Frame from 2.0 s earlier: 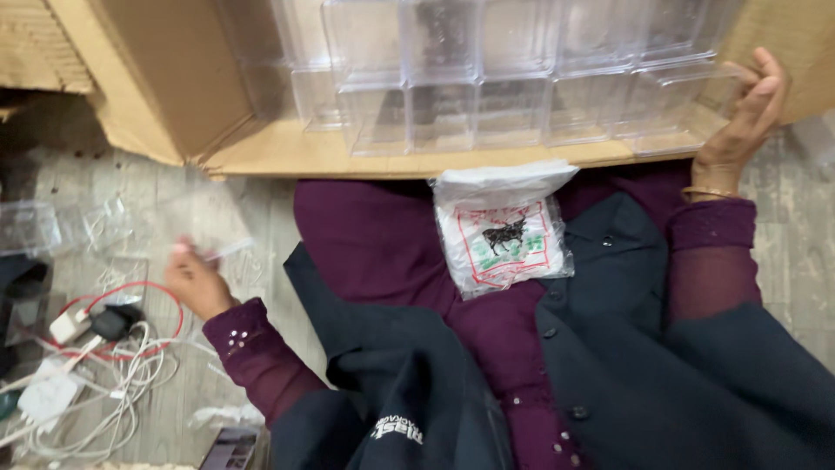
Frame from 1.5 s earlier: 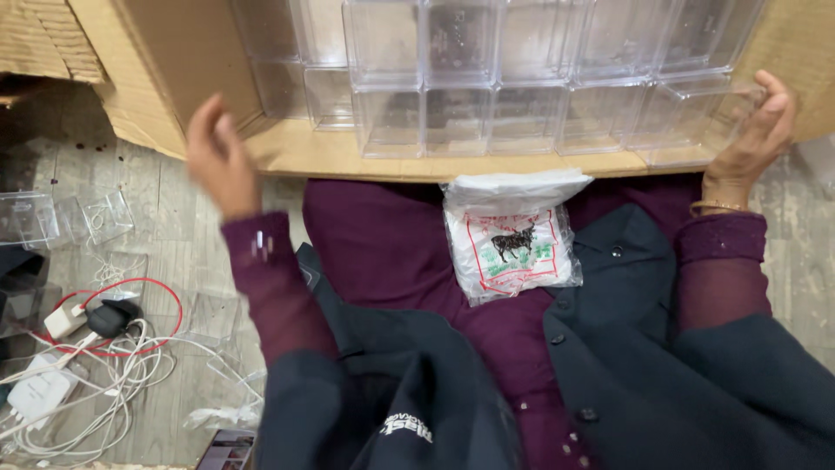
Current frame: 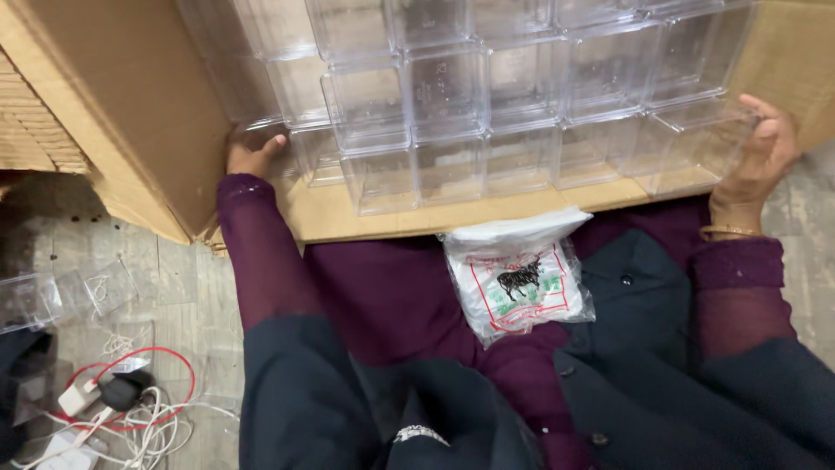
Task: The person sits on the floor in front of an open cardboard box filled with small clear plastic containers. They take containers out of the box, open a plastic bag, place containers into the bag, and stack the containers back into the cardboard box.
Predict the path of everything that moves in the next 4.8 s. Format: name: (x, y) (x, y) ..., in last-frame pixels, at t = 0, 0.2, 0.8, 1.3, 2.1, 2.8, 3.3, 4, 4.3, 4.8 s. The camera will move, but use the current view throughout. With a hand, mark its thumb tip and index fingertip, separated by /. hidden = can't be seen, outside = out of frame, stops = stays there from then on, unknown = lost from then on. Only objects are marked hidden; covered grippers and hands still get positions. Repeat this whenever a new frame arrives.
clear plastic container: hidden hidden hidden hidden (381, 408) (304, 356) (294, 364) (474, 319) (511, 340) (526, 329)
clear plastic container: (265, 146) (268, 153) (277, 180) (418, 253) (651, 216) stops
clear plastic container: (698, 148) (707, 151) (726, 172) (726, 193) stops
clear plastic lid: hidden hidden hidden hidden hidden (460, 343) (457, 337) (518, 295) (535, 316) (543, 302)
left hand: (288, 126)/(243, 104) (290, 136)/(241, 127) (283, 170)/(239, 165) (400, 255)/(369, 234) (604, 218)/(589, 207) (298, 349)/(270, 332) (245, 358)/(233, 360) (464, 332)/(451, 270) (494, 336)/(486, 279) (526, 344)/(506, 281)
right hand: (774, 132)/(743, 105) (789, 136)/(756, 108) (824, 153)/(789, 125) (816, 180)/outside outside (464, 342)/(438, 326) (461, 402)/(447, 312) (528, 385)/(548, 280) (552, 416)/(577, 313) (561, 407)/(574, 309)

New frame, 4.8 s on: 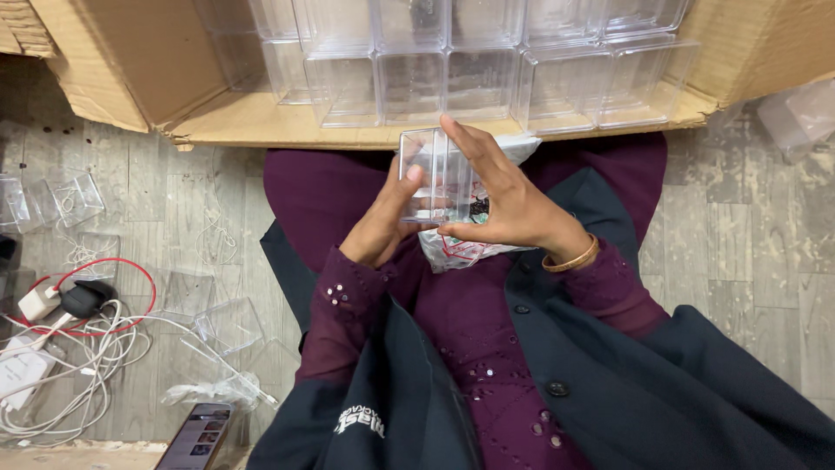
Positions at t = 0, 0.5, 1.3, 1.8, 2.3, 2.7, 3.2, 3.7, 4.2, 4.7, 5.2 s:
clear plastic container: (425, 176) (440, 183) (452, 88) stops
clear plastic lid: (455, 175) (465, 184) (456, 59) stops
thin translucent plastic bag: hidden hidden hidden hidden hidden hidden hidden hidden (499, 141) (504, 135) (539, 116)
left hand: (413, 170)/(417, 142) (456, 184)/(418, 131) (408, 100)/(407, 80) (420, 195)/(402, 169) (437, 213)/(434, 173) (454, 195)/(446, 167) (464, 225)/(458, 179) (460, 195)/(459, 171) (467, 191)/(464, 166) (457, 115)/(447, 96) (544, 89)/(552, 67)
right hand: (444, 235)/(445, 120) (453, 233)/(454, 126) (645, 119)/(714, 83) (533, 192)/(540, 163) (550, 218)/(557, 165) (530, 207)/(525, 193) (524, 230)/(521, 206) (576, 171)/(574, 159) (523, 141)/(531, 126) (540, 113)/(540, 107) (572, 74)/(570, 70)

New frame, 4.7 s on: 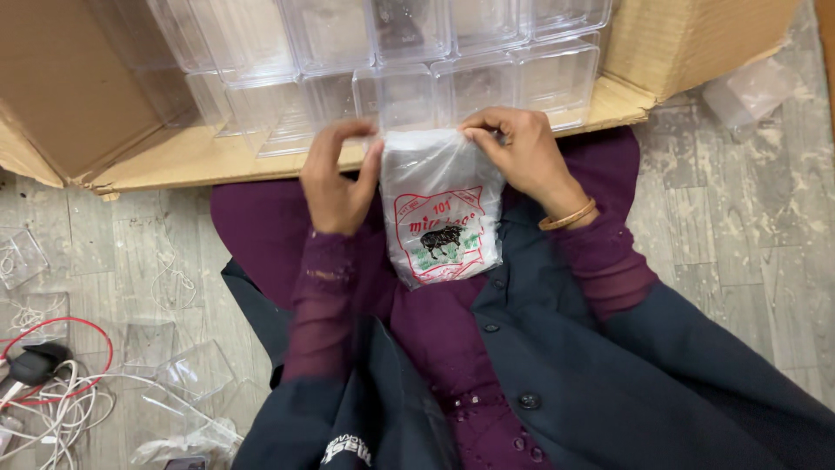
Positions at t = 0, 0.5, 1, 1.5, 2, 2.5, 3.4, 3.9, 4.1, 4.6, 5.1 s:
clear plastic container: (557, 82) (557, 82) (557, 82) (557, 82) (557, 82) (557, 82) (557, 82) (560, 124) (561, 172) (536, 264) (654, 214)
bagged clear container: (749, 94) (749, 94) (749, 94) (749, 94) (718, 101) hidden hidden hidden hidden hidden hidden
thin translucent plastic bag: (433, 159) (466, 136) (487, 122) (521, 82) (518, 79) (508, 101) (592, 137) (579, 128) (583, 173) (581, 234) (666, 213)
left hand: (379, 145)/(365, 126) (467, 108)/(471, 85) (465, 83)/(456, 94) (487, 55)/(482, 64) (486, 55)/(480, 64) (489, 75)/(487, 79) (531, 124)/(515, 131) (537, 76)/(547, 42) (548, 102)/(554, 92) (617, 97)/(623, 86) (464, 144)/(462, 126)
right hand: (468, 132)/(469, 125) (494, 90)/(492, 86) (704, 58)/(698, 56) (798, 99)/(778, 123) (753, 37)/(735, 32) (727, 31)/(730, 22) (703, 102)/(699, 100) (644, 86)/(638, 62) (620, 114)/(617, 109) (626, 198)/(581, 180) (709, 163)/(689, 169)

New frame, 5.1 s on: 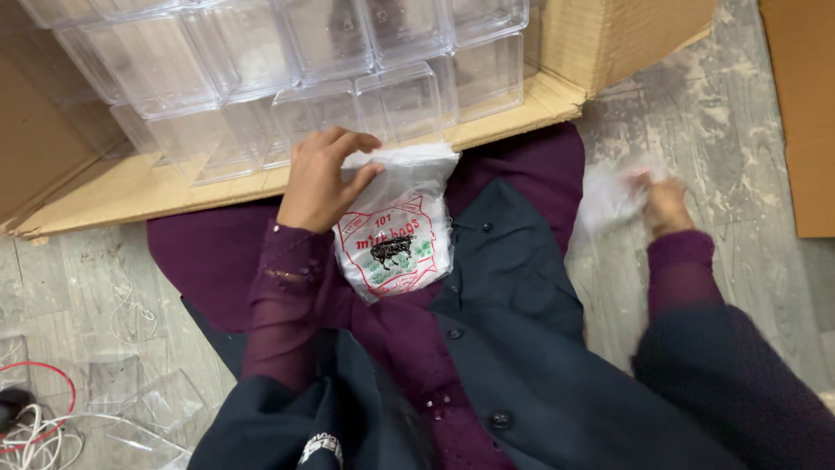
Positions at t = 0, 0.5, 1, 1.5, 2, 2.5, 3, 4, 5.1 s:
clear plastic container: (398, 104) (398, 104) (398, 104) (398, 104) (398, 104) (438, 127) (479, 120) (637, 121) hidden
thin translucent plastic bag: hidden hidden (389, 163) (383, 154) (398, 134) (424, 128) (468, 123) (636, 123) hidden
left hand: (378, 167)/(373, 149) (387, 160)/(381, 132) (383, 141)/(377, 112) (365, 117)/(358, 108) (345, 106)/(341, 117) (367, 104)/(374, 81) (421, 73)/(422, 61) (477, 176)/(493, 150) (410, 136)/(424, 126)
right hand: (644, 155)/(629, 161) (494, 133)/(492, 129) (411, 137)/(409, 129) (407, 114)/(400, 104) (491, 114)/(477, 130) (481, 100)/(469, 82) (515, 73)/(508, 68) (670, 142)/(672, 132) (465, 152)/(452, 133)

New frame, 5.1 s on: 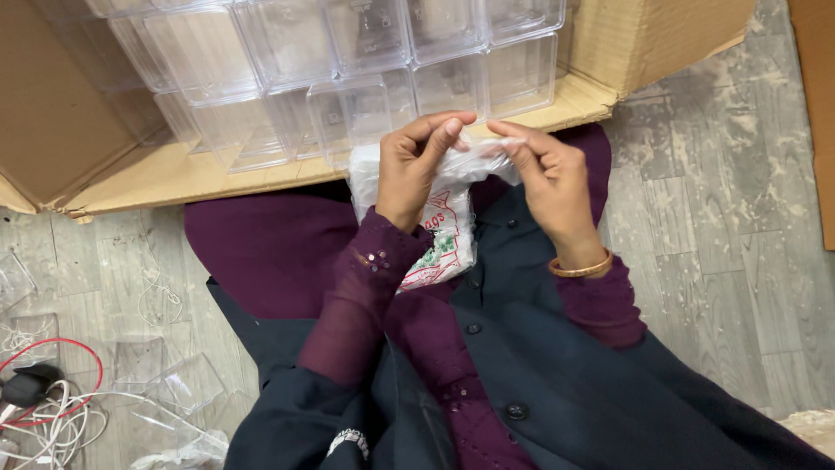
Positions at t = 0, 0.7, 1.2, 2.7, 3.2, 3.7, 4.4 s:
clear plastic container: (348, 120) (348, 120) (382, 106) (662, 108) hidden hidden hidden
clear plastic lid: (346, 86) (346, 86) (379, 74) hidden hidden hidden hidden
thin translucent plastic bag: (472, 159) (414, 150) (384, 112) (663, 107) hidden hidden hidden
thin translucent plastic bag: hidden hidden hidden (441, 158) (435, 157) (423, 153) (421, 154)
left hand: (456, 124)/(468, 115) (357, 156)/(350, 164) (324, 78)/(333, 70) (407, 151)/(402, 143) (405, 147)/(403, 137) (403, 143)/(400, 133) (392, 146)/(379, 145)
right hand: (508, 142)/(494, 123) (507, 119)/(484, 144) (427, 65)/(412, 53) (718, 123)/(710, 120) (469, 137)/(465, 122) (443, 120)/(446, 114) (432, 212)/(453, 165)

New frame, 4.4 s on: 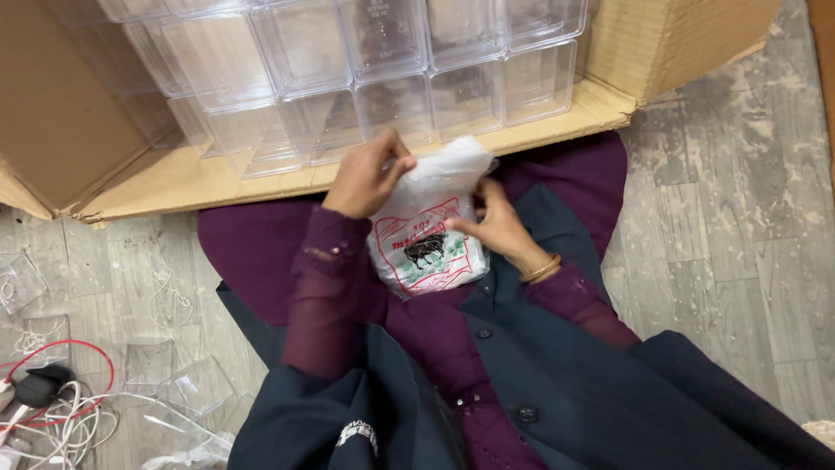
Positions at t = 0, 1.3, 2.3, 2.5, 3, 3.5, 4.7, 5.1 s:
thin translucent plastic bag: (444, 167) (423, 161) (436, 104) (450, 67) (484, 68) (494, 136) hidden hidden
left hand: (415, 159)/(401, 157) (399, 140)/(394, 127) (389, 56)/(379, 78) outside (434, 10)/outside (475, 28)/(468, 38) (417, 125)/(419, 109) (418, 115)/(412, 98)
right hand: (450, 222)/(471, 175) (448, 143)/(449, 118) (541, 19)/(521, 41) outside (557, 12)/outside (547, 65)/(506, 76) (597, 85)/(600, 61) (444, 113)/(443, 102)

